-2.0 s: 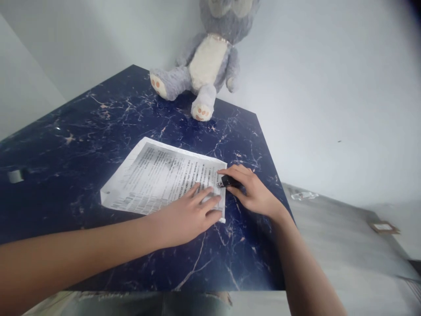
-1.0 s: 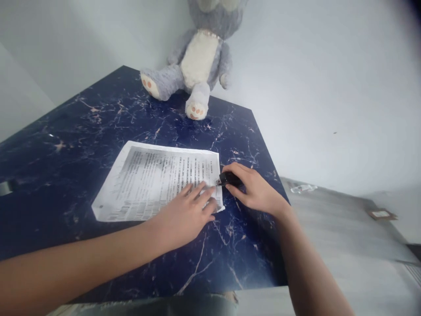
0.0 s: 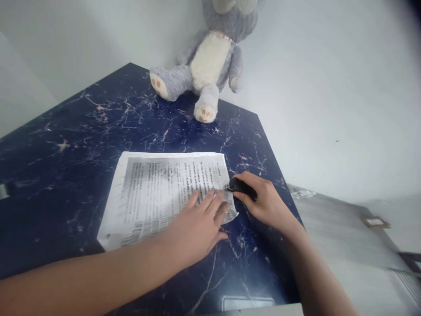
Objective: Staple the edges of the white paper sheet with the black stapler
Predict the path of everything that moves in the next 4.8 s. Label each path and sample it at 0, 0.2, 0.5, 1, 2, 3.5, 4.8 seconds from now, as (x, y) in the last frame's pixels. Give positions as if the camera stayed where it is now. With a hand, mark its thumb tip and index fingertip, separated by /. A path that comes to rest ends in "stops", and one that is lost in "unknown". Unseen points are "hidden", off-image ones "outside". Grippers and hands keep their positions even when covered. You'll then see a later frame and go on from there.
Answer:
white printed paper sheet: (168, 195) (169, 194) (169, 194) (169, 194) (169, 194) (172, 194) (192, 197)
black stapler: (242, 188) (243, 188) (243, 188) (243, 188) (242, 188) (241, 188) (213, 169)
left hand: (230, 232)/(228, 204) (229, 232)/(228, 204) (229, 233)/(228, 204) (229, 233)/(228, 204) (229, 231)/(228, 204) (227, 229)/(227, 203) (220, 192)/(223, 193)
right hand: (238, 190)/(232, 183) (237, 190)/(232, 184) (236, 190)/(229, 183) (235, 191)/(228, 182) (234, 190)/(226, 181) (233, 191)/(224, 184) (226, 183)/(225, 163)

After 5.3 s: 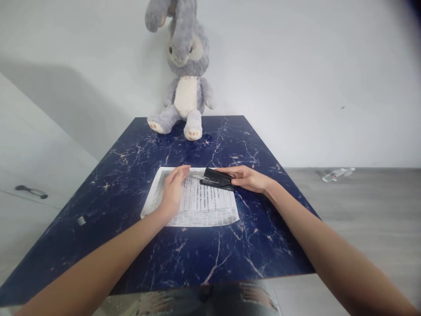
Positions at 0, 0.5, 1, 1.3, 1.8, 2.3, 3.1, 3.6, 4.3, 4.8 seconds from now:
black stapler: (218, 179) (219, 178) (209, 174) (222, 169) (214, 175) (216, 177) stops
small silver staple strip: (81, 221) (81, 221) (81, 221) (81, 221) (81, 221) (81, 221) hidden hidden (186, 169) hidden
small silver staple strip: hidden hidden hidden hidden hidden (236, 156) (243, 162) (244, 162) stops
left hand: (184, 170)/(190, 168) (176, 166)/(185, 163) (194, 174)/(196, 172) (189, 173)/(183, 168) (204, 191)/(194, 181) (194, 179)/(187, 174) (105, 210)/(100, 203) (92, 215)/(95, 213) (195, 171)/(194, 168) (197, 177)/(197, 176)
right hand: (230, 183)/(215, 170) (223, 181)/(210, 172) (219, 185)/(201, 184) (221, 176)/(218, 166) (218, 198)/(206, 194) (239, 160)/(237, 161) (245, 163)/(242, 160) (227, 167)/(222, 167) (216, 184)/(212, 176) (216, 184)/(212, 176)

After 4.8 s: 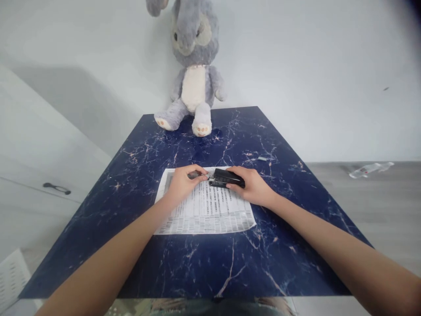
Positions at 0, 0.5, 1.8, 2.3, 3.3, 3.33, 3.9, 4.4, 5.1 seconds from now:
white printed paper sheet: (205, 201) (205, 201) (205, 201) (200, 221) (199, 217) (199, 217) (198, 219) stops
black stapler: (227, 179) (226, 179) (227, 196) (254, 164) (254, 175) (253, 175) (252, 175) stops
left hand: (207, 177)/(208, 175) (209, 178)/(207, 178) (215, 195)/(215, 187) (217, 196)/(215, 177) (188, 184)/(203, 174) (189, 184)/(203, 174) (190, 184)/(204, 176) stops
right hand: (229, 184)/(224, 176) (229, 184)/(224, 176) (227, 202)/(220, 191) (254, 167)/(253, 162) (243, 181)/(241, 176) (242, 180)/(240, 175) (239, 174)/(240, 174) (237, 175)/(237, 175) (236, 175)/(236, 175)

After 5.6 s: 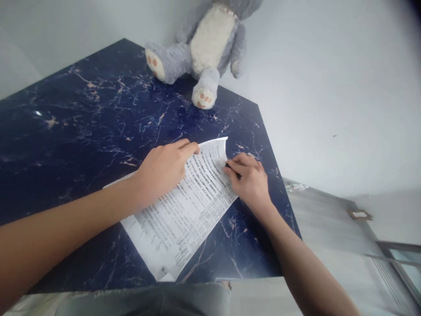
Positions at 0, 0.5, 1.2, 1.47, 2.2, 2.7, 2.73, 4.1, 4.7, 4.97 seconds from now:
white printed paper sheet: (178, 204) (177, 192) (178, 195) (176, 196) (173, 199) stops
black stapler: (233, 169) (245, 163) (241, 167) (243, 177) (243, 177) (246, 177) (246, 177) (247, 177) (253, 182) (250, 185)
left hand: (179, 158)/(197, 155) (193, 174)/(197, 158) (209, 207)/(228, 195) (206, 209)/(226, 195) (203, 200)/(209, 187) (207, 189)/(213, 176) (207, 190)/(213, 176) (203, 180)/(209, 171) (203, 182)/(211, 173) (203, 183)/(211, 175)
right hand: (227, 167)/(224, 168) (249, 167)/(244, 153) (239, 170)/(239, 162) (262, 153)/(256, 154) (250, 158)/(246, 155) (259, 198)/(239, 167) (260, 199)/(239, 168) (249, 193)/(235, 169) (258, 195)/(243, 178) (259, 159)/(252, 154)

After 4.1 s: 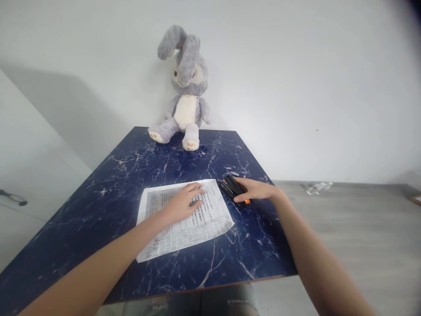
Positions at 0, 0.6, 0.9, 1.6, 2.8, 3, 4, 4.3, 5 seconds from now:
black stapler: (234, 190) (240, 192) (238, 195) (238, 195) (238, 195) (238, 195) (231, 173) (217, 184) (213, 190)
small silver staple strip: hidden hidden (234, 173) (240, 166) (140, 177) stops
left hand: (202, 201)/(206, 193) (202, 202)/(207, 194) (202, 203)/(208, 196) (202, 204)/(208, 198) (203, 203)/(207, 193) (204, 204)/(209, 198) (196, 190)/(201, 188) (189, 184)/(194, 182) (187, 175)/(197, 180)
right hand: (235, 200)/(224, 186) (244, 200)/(232, 191) (239, 173)/(235, 171) (240, 169)/(238, 167) (144, 185)/(137, 179) (209, 177)/(206, 175) (229, 177)/(227, 170) (217, 191)/(213, 182) (226, 193)/(213, 182)

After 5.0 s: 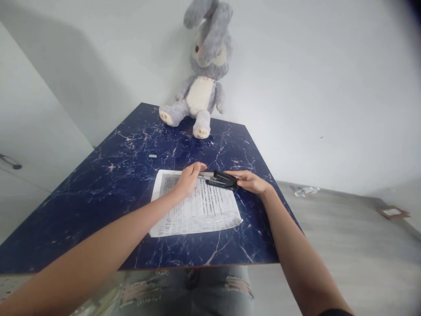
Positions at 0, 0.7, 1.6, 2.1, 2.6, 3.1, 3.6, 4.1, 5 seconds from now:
black stapler: (222, 180) (208, 174) (214, 186) (216, 189) (215, 186) (215, 186) (215, 186) (209, 184) (211, 183)
small silver staple strip: (153, 156) (153, 156) (153, 156) (153, 156) (160, 155) (167, 154) (175, 152) hidden hidden
left hand: (199, 162)/(207, 168) (193, 157)/(202, 162) (207, 168)/(211, 161) (216, 188)/(215, 182) (164, 149)/(166, 142) (156, 155)/(155, 155) (172, 150)/(172, 150) (201, 169)/(207, 169) (202, 186)/(205, 187)
right hand: (236, 184)/(223, 172) (221, 179)/(205, 175) (218, 193)/(216, 185) (221, 184)/(215, 179) (248, 167)/(245, 167) (246, 166)/(244, 165) (233, 167)/(229, 167) (211, 191)/(208, 180) (212, 189)/(209, 180)

